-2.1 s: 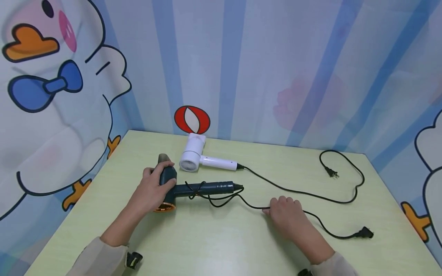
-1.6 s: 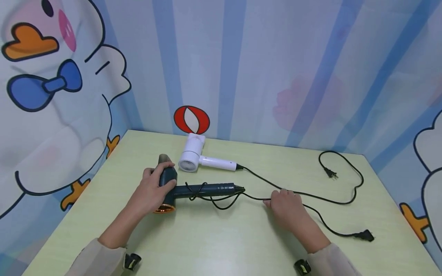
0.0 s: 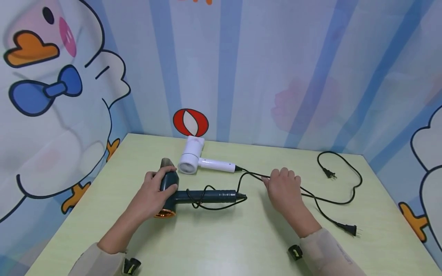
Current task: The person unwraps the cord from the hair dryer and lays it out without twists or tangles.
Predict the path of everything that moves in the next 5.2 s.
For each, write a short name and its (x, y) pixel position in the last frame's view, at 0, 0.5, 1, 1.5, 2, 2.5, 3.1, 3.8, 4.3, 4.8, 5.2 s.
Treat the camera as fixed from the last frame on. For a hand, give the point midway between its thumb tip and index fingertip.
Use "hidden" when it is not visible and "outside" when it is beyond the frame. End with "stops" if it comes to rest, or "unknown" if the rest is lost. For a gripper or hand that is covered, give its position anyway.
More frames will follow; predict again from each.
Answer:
black power cord of the teal hair dryer: (237, 192) (238, 189) (241, 194) (239, 202) (236, 213) (234, 218) (229, 222) (228, 223) (228, 222) (228, 221) (231, 216)
right hand: (266, 179) (270, 175) (271, 176) (271, 183) (269, 193) (267, 200) (262, 209) (263, 208) (263, 208) (263, 204) (265, 195)

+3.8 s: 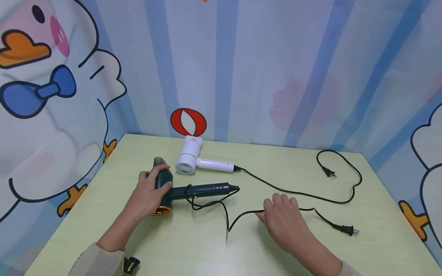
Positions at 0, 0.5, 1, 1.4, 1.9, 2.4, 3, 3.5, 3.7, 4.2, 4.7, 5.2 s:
black power cord of the teal hair dryer: (227, 224) (227, 223) (227, 222) (230, 217) (234, 210) (238, 210) (243, 204) (242, 196) (244, 193) (244, 190) (242, 185) (242, 180)
right hand: (262, 209) (262, 208) (262, 204) (264, 195) (266, 187) (264, 184) (266, 176) (271, 169) (273, 167) (275, 163) (277, 159) (281, 154)

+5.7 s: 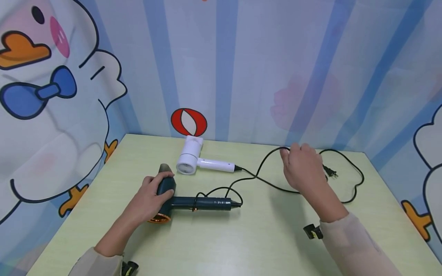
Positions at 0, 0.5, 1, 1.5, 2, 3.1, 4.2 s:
dark teal hair dryer: (176, 202) (175, 202) (174, 201) (174, 199) (173, 196) (173, 194) (171, 193)
black power cord of the teal hair dryer: (242, 179) (242, 170) (242, 178) (240, 179) (237, 201) (233, 216) (236, 224)
left hand: (176, 179) (175, 178) (174, 178) (174, 176) (173, 174) (172, 173) (170, 172)
right hand: (283, 156) (290, 155) (290, 155) (287, 159) (276, 173) (259, 199) (264, 224)

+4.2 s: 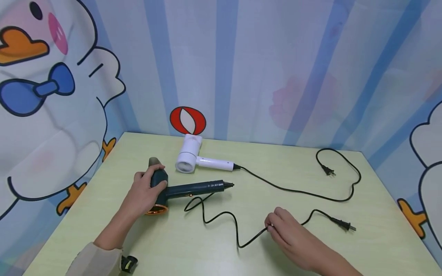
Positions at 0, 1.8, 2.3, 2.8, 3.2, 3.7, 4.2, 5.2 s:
dark teal hair dryer: (170, 192) (159, 191) (149, 188) stops
black power cord of the teal hair dryer: (235, 222) (248, 234) (258, 242) (269, 250) (269, 252) (269, 241) stops
left hand: (169, 170) (158, 170) (152, 167) (151, 167) (152, 168) (154, 167) stops
right hand: (263, 222) (321, 255) unknown

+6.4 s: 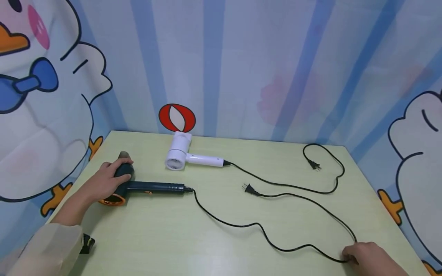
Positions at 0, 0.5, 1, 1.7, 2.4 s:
dark teal hair dryer: (130, 186) (128, 188) (127, 192) (129, 197) (135, 189)
black power cord of the teal hair dryer: (304, 246) hidden hidden (317, 248) (307, 236)
left hand: (139, 165) (137, 167) (139, 171) (139, 175) (146, 169)

